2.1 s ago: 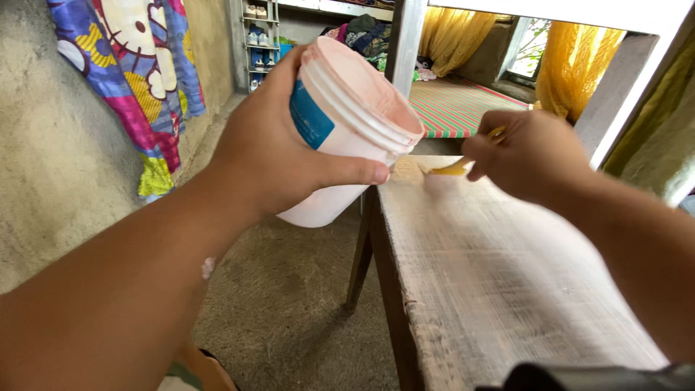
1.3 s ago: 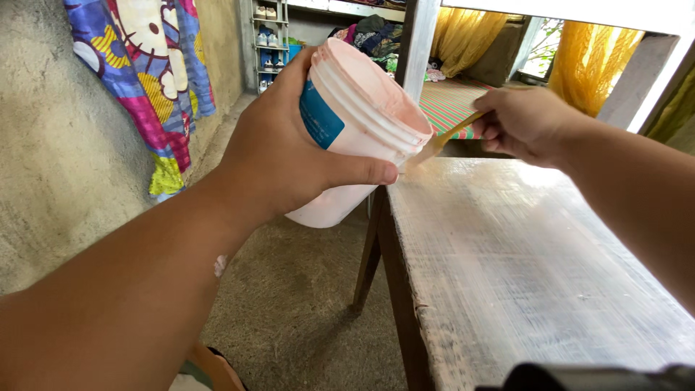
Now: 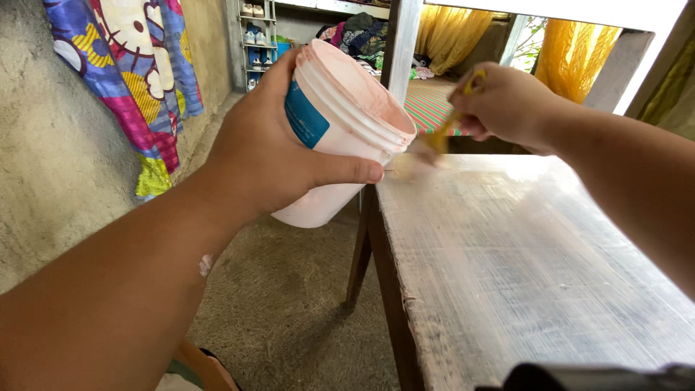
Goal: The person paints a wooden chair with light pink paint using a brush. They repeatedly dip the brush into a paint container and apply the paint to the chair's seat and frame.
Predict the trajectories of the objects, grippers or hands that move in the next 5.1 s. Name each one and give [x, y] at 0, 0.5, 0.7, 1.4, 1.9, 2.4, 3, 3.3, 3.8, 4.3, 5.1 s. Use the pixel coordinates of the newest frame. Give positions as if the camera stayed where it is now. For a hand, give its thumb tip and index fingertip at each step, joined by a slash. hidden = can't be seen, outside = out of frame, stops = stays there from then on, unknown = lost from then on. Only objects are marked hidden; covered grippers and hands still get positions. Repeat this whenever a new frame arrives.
yellow-handled paintbrush: [444, 129] [536, 133] [574, 124] [437, 110] [446, 140] [454, 140] [495, 128] [437, 122] [454, 116] [590, 133] [632, 145]
left hand: [375, 182]/[316, 47] [373, 181]/[310, 46] [372, 183]/[312, 50] [373, 188]/[314, 57] [374, 186]/[318, 58] stops
right hand: [465, 100]/[467, 105] [544, 110]/[546, 119] [573, 105]/[582, 98] [463, 79]/[458, 89] [471, 103]/[464, 116] [476, 112]/[471, 123] [506, 94]/[501, 106] [467, 92]/[461, 105] [492, 88]/[480, 100] [579, 109]/[590, 109] [627, 123]/[624, 124]

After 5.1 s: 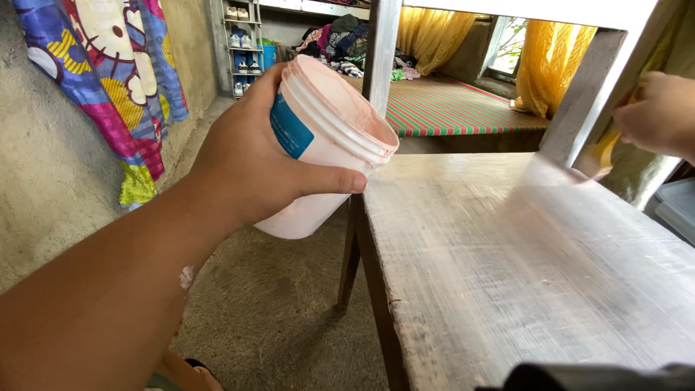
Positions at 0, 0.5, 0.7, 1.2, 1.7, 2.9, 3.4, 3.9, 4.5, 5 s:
white paint tub with blue label: [323, 146] [326, 147] [323, 139] [333, 145] [361, 130] hidden hidden hidden hidden hidden
yellow-handled paintbrush: [610, 139] [426, 129] [497, 128] [453, 133] outside outside outside outside [664, 108] [669, 133]
left hand: [358, 190]/[297, 64] [361, 190]/[296, 62] [357, 184]/[293, 60] [368, 189]/[309, 61] [398, 178]/[340, 43] unknown
right hand: [605, 118]/[603, 119] [454, 93]/[451, 105] [508, 109]/[510, 110] [486, 106]/[477, 120] outside unknown

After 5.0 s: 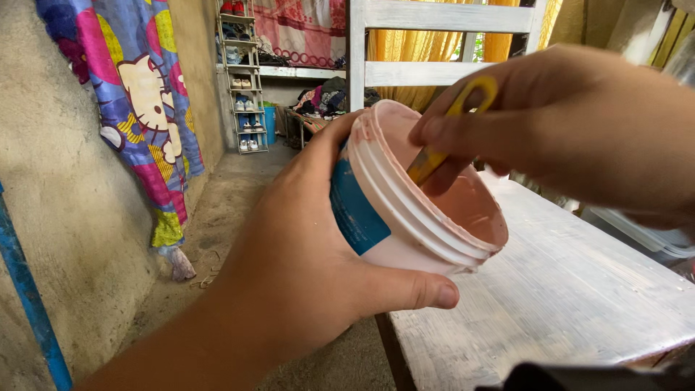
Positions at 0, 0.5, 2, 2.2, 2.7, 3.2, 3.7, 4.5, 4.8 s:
white paint tub with blue label: [404, 212] [419, 213] [547, 204] [501, 217] [424, 217] [418, 211] [405, 214] [349, 266] [351, 261]
yellow-handled paintbrush: [440, 147] [459, 165] [578, 166] [534, 184] [514, 187] [492, 155] [473, 146] [495, 332] [488, 325]
left hand: [451, 301]/[371, 119] [457, 309]/[372, 119] [613, 313]/[511, 109] [554, 316]/[475, 123] [462, 300]/[400, 138] [442, 296]/[384, 128] [433, 299]/[371, 125] [385, 316]/[336, 200] [390, 300]/[345, 191]
right hand: [415, 133]/[408, 143] [460, 148]/[458, 162] [578, 140]/[557, 148] [554, 162]/[538, 168] [562, 137]/[537, 158] [512, 112]/[499, 121] [499, 105]/[488, 121] [554, 293]/[538, 301] [550, 291]/[528, 299]

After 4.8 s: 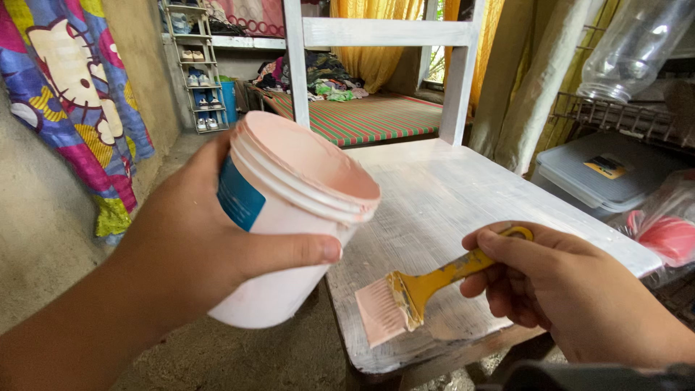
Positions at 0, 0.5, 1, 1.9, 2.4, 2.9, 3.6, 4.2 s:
white paint tub with blue label: [291, 219] [285, 194] [275, 193] [289, 178] [320, 186] [343, 180] [371, 157] [411, 178]
yellow-handled paintbrush: [440, 278] [432, 275] [463, 266] [558, 266] [557, 261] [534, 283] [558, 233] [568, 227]
left hand: [329, 253]/[285, 149] [324, 218]/[291, 130] [312, 217]/[284, 133] [321, 206]/[294, 121] [355, 215]/[323, 131] [380, 214]/[341, 121] [411, 186]/[372, 99] [446, 227]/[393, 103]
right hand: [495, 241]/[477, 251] [485, 233]/[472, 245] [512, 227]/[496, 239] [592, 221]/[582, 232] [609, 234]/[596, 242] [556, 281]/[543, 274] [588, 201]/[583, 213] [562, 214]/[572, 207]

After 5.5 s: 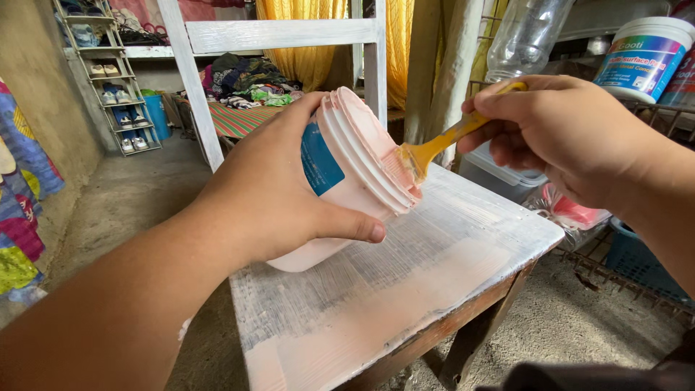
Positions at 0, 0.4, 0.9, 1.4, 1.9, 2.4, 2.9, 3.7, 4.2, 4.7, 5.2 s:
white paint tub with blue label: [347, 180] [331, 183] [319, 187] [283, 176] [300, 180] [318, 179] [324, 180] [333, 180] [314, 185] [253, 186] [247, 189]
yellow-handled paintbrush: [447, 138] [455, 146] [466, 131] [426, 274] [505, 236] [543, 224] [564, 207] [503, 112] [427, 102] [355, 299] [361, 285]
left hand: [380, 242]/[325, 95] [363, 242]/[299, 96] [354, 245]/[289, 105] [324, 225]/[253, 95] [333, 235]/[253, 100] [355, 232]/[275, 92] [360, 232]/[280, 95] [370, 240]/[305, 93] [348, 242]/[284, 98] [289, 236]/[220, 106] [290, 238]/[224, 105]
right hand: [487, 97]/[468, 115] [515, 116]/[495, 131] [528, 109]/[511, 118] [469, 225]/[457, 239] [538, 191]/[530, 206] [564, 182]/[558, 195] [581, 170]/[573, 178] [571, 54]/[551, 72] [444, 41]/[437, 54] [385, 241]/[386, 257] [398, 222]/[396, 236]

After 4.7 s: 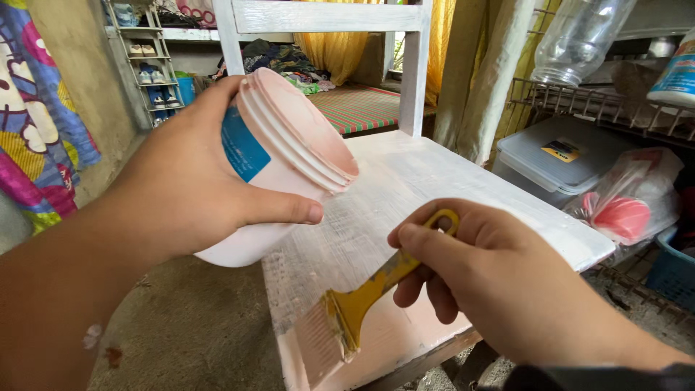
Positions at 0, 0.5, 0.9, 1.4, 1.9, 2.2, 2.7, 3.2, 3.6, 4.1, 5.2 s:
white paint tub with blue label: [277, 167] [271, 170] [266, 161] [274, 155] [307, 146] [318, 150] [379, 159] [381, 157] [382, 162] [363, 158] [348, 157]
yellow-handled paintbrush: [372, 289] [379, 276] [493, 256] [530, 258] [559, 239] [646, 196] [473, 124] [439, 96] [459, 121] [534, 176] [595, 152]
left hand: [310, 220]/[248, 85] [312, 222]/[253, 84] [305, 215]/[244, 78] [312, 212]/[241, 68] [341, 208]/[281, 59] [356, 212]/[296, 64] [408, 229]/[362, 63] [414, 227]/[358, 64] [412, 231]/[351, 61] [393, 224]/[341, 76] [379, 220]/[330, 69]
right hand: [407, 233]/[406, 249] [422, 214]/[417, 229] [517, 204]/[512, 217] [563, 215]/[555, 222] [596, 205]/[589, 212] [683, 156]/[672, 162] [501, 61]/[484, 75] [471, 50]/[459, 71] [492, 64]/[477, 79] [571, 138]/[553, 157] [597, 124]/[599, 129]

